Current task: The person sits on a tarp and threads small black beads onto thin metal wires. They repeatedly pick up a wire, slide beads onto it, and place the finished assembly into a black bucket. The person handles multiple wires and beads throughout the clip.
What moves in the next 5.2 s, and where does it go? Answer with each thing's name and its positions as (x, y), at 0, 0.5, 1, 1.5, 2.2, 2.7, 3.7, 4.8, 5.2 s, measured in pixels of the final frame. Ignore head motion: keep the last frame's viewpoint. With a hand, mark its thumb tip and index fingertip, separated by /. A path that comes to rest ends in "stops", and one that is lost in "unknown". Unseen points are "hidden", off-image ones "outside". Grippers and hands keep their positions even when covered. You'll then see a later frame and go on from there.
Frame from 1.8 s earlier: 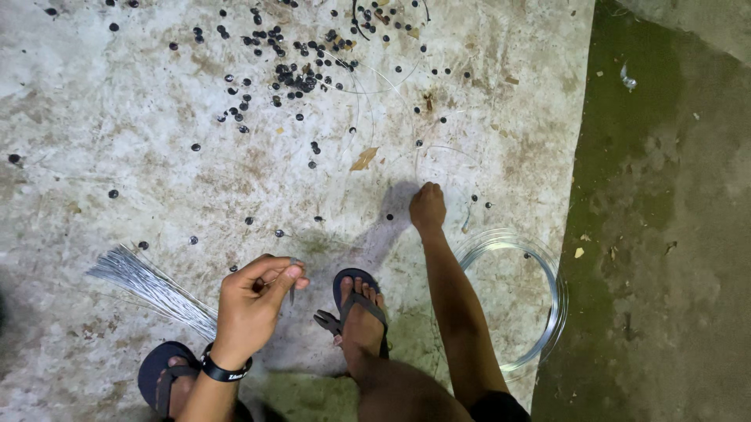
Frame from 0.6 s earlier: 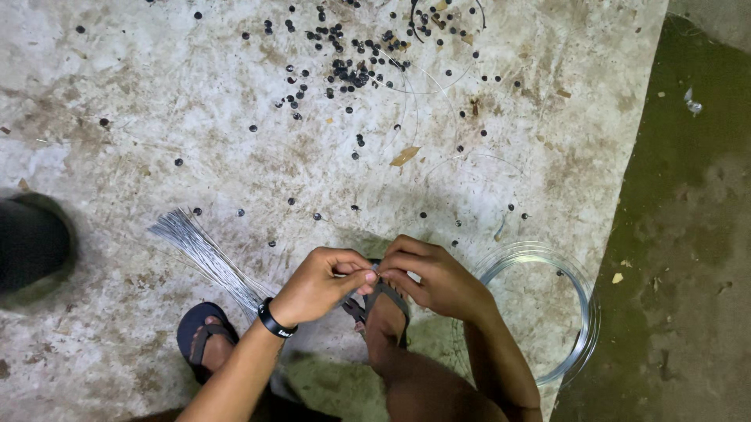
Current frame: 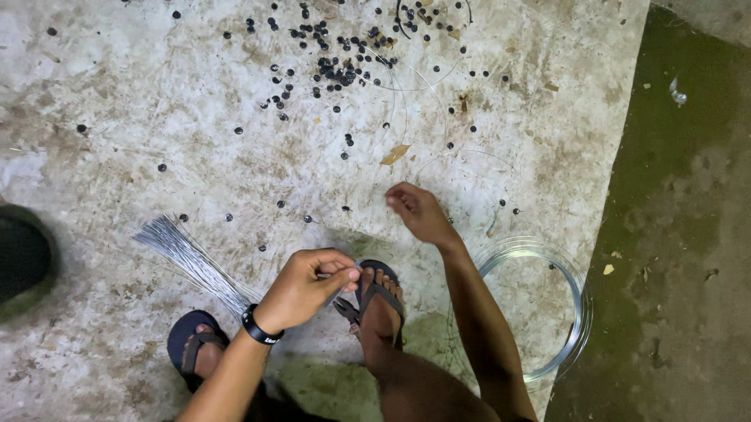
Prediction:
small bundle of silver wires: (338, 288) (330, 284) (330, 276) (328, 258) (331, 250) (342, 245) (323, 242) (277, 239) (276, 239)
thin silver wire: (465, 149) (465, 149) (449, 157) (345, 234) (332, 237) hidden hidden hidden hidden
thin silver wire: (406, 109) (406, 109) (406, 109) (406, 109) (406, 109) (406, 109) (406, 109) (391, 99) (377, 130)
left hand: (354, 274)/(356, 274) (341, 270)/(341, 269) (338, 263)/(340, 260) (333, 241)/(335, 239) (335, 242)/(340, 239) (343, 246)/(350, 240) (325, 235)/(330, 233) (279, 236)/(283, 235) (278, 234)/(284, 232)
right hand: (388, 201)/(387, 199) (423, 179)/(416, 173) (417, 172)/(412, 164) (354, 234)/(354, 229) (342, 232)/(341, 230) (355, 233)/(350, 231) (381, 162)/(379, 155) (388, 147)/(379, 136) (378, 148)/(375, 144)

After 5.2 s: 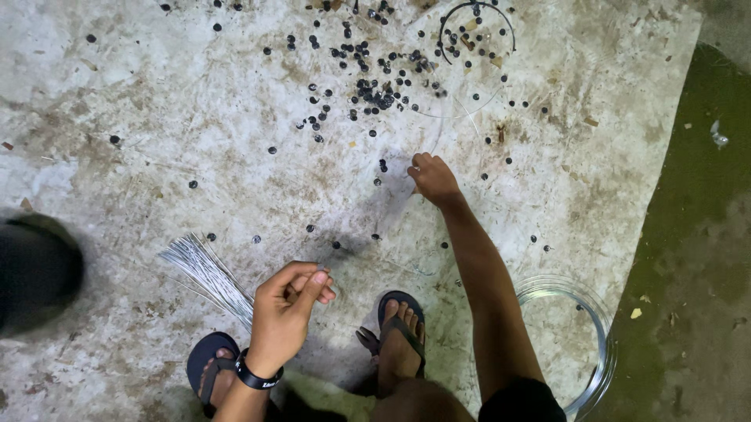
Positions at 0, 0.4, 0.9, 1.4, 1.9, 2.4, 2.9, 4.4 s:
small bundle of silver wires: (319, 281) (328, 265) (371, 283) (381, 283) (385, 275) (381, 274) (387, 234) (366, 233)
thin silver wire: (415, 158) (397, 228) (383, 321) hidden hidden hidden hidden hidden
thin silver wire: (461, 116) (461, 116) (461, 116) (461, 116) (461, 116) (461, 116) (461, 116) (427, 154)
left hand: (322, 277)/(326, 274) (333, 267)/(336, 265) (373, 277)/(372, 272) (383, 284)/(381, 279) (392, 277)/(391, 271) (387, 272)/(389, 269) (392, 237)/(398, 230) (370, 232)/(375, 240)
right hand: (413, 176)/(410, 171) (400, 214)/(400, 210) (377, 292)/(376, 288) (386, 291)/(383, 286) (387, 288)/(384, 278) (388, 284)/(376, 279) (399, 248)/(387, 240) (475, 187)/(472, 172)

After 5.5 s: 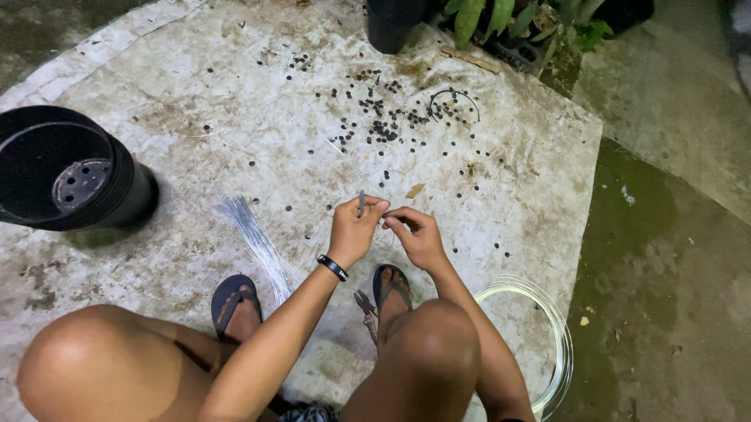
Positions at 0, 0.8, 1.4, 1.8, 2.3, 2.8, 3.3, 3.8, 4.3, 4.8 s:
small bundle of silver wires: (361, 213) (347, 217) (335, 216) (346, 222) (344, 221) (348, 224) (350, 226) (348, 225) (363, 226) (368, 234)
thin silver wire: (378, 205) (375, 223) (374, 234) (378, 235) (370, 223) (375, 239) (376, 240) (377, 235) (381, 230) (372, 234)
left hand: (386, 204)/(386, 210) (371, 205)/(372, 209) (359, 203)/(362, 207) (370, 212)/(375, 215) (368, 212)/(373, 213) (371, 217)/(376, 217) (374, 219)/(378, 220) (352, 218)/(361, 215) (365, 217)/(366, 215) (369, 220)/(368, 216)
right hand: (389, 220)/(385, 216) (387, 241)/(379, 231) (376, 232)/(370, 234) (377, 227)/(370, 224) (372, 234)/(366, 234) (375, 232)/(369, 228) (374, 236)/(370, 236) (378, 237)/(374, 236) (381, 231)/(378, 230) (372, 232)/(372, 229)

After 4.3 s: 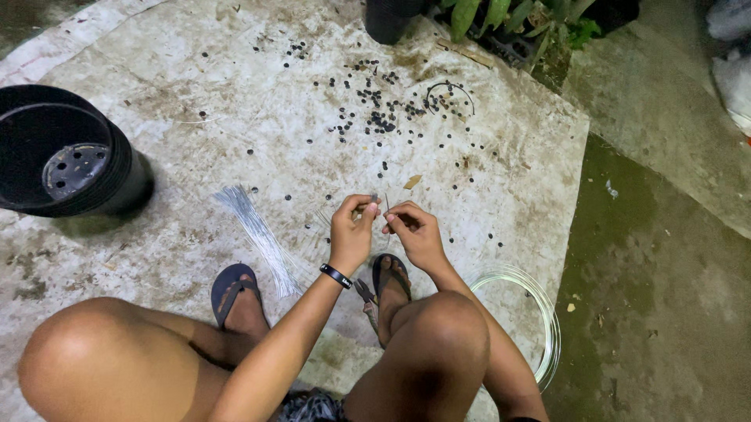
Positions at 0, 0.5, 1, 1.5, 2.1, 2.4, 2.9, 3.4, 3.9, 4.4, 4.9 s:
left hand: (374, 204)/(375, 203) (378, 207)/(376, 204) (374, 205)/(373, 202) (358, 191)/(360, 188) (355, 192)/(363, 190) (352, 188)/(361, 188) (356, 187)/(367, 203) (381, 208)/(386, 224) (382, 210)/(387, 226) (383, 210)/(387, 225) (353, 177)/(364, 193)
right hand: (389, 218)/(386, 218) (382, 219)/(381, 217) (375, 224)/(375, 209) (377, 220)/(372, 227) (377, 228)/(370, 237) (373, 229)/(371, 238) (369, 235)/(366, 239) (398, 213)/(383, 186) (403, 215)/(385, 195) (400, 223)/(377, 195) (360, 236)/(348, 215)

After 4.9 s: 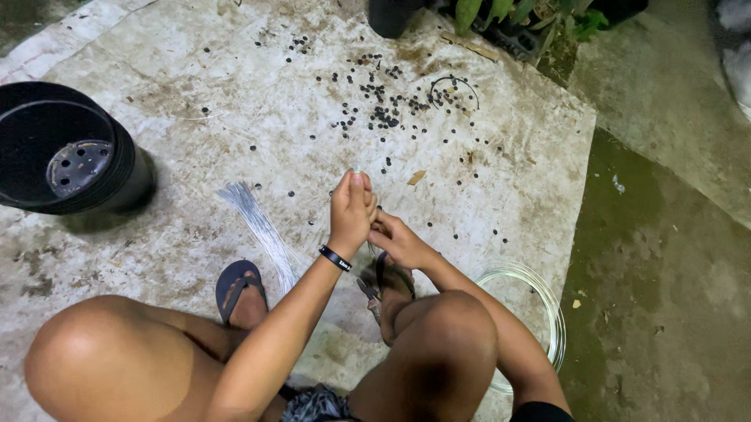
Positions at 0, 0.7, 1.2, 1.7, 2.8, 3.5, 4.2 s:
small bundle of silver wires: (366, 219) (356, 203) (361, 201) (363, 181) (362, 168) (346, 165) (347, 183)
left hand: (358, 172)/(369, 189) (334, 162)/(349, 171) (342, 155)/(355, 169) (336, 106)/(349, 120) (323, 72)/(338, 88) (305, 71)/(322, 87) (313, 96)/(325, 107)
right hand: (365, 232)/(352, 211) (364, 219)/(365, 229) (366, 216)/(368, 228) (372, 204)/(372, 221) (376, 189)/(365, 207) (351, 173)/(355, 195) (352, 182)/(355, 202)

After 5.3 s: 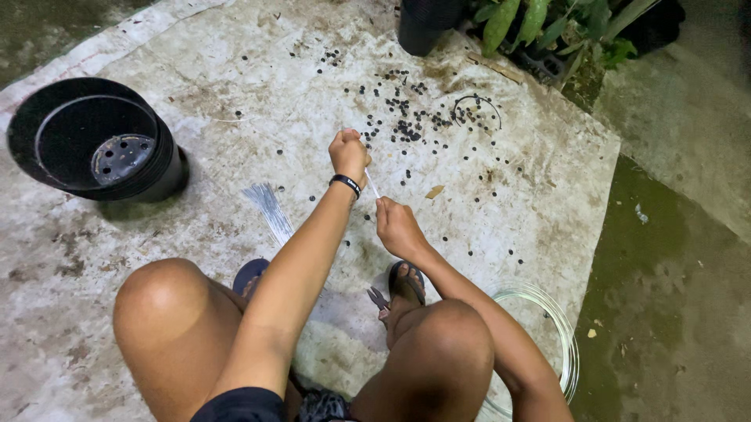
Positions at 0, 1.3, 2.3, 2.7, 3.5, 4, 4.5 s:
small bundle of silver wires: (372, 188) (369, 187) (368, 184) (361, 177) (367, 170) (364, 169) (362, 160)
left hand: (347, 117)/(359, 126) (335, 105)/(349, 118) (334, 99)/(348, 114) (315, 89)/(334, 100) (362, 134)/(372, 157) (356, 129)/(366, 151) (355, 119)/(364, 143)

